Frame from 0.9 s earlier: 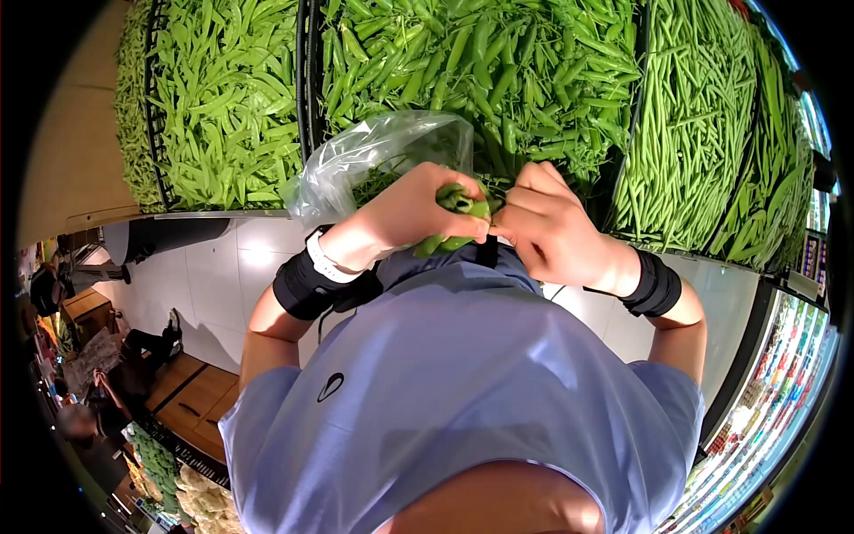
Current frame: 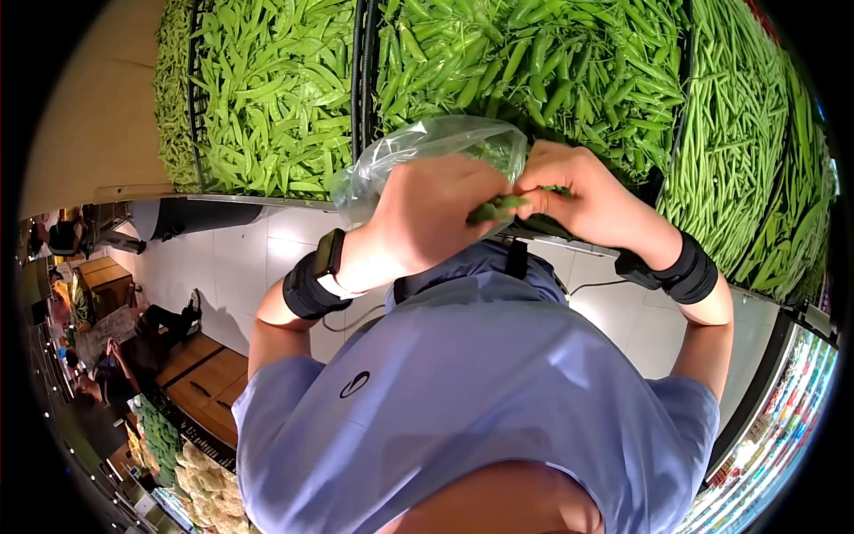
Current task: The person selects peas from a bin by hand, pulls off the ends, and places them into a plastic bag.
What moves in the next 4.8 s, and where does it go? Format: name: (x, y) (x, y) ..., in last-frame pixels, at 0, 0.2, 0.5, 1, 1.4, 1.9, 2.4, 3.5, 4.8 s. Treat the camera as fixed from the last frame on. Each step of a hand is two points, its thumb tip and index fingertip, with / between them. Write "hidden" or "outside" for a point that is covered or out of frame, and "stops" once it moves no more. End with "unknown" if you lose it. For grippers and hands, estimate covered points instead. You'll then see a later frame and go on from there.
bunch of green pea pods: (491, 211) (508, 242) (471, 223) (415, 170) (341, 153) (451, 141) hidden hidden hidden
left hand: (494, 214)/(502, 200) (500, 230)/(508, 220) (492, 237)/(490, 227) (434, 126)/(443, 135) (317, 103)/(326, 105) (497, 60)/(498, 58) (735, 15)/(741, 23) unknown
right hand: (521, 206)/(525, 206) (522, 231)/(528, 231) (513, 240)/(520, 240) (521, 189)/(529, 179) (469, 186)/(459, 179) (600, 207)/(604, 198) (740, 26)/(724, 13) unknown

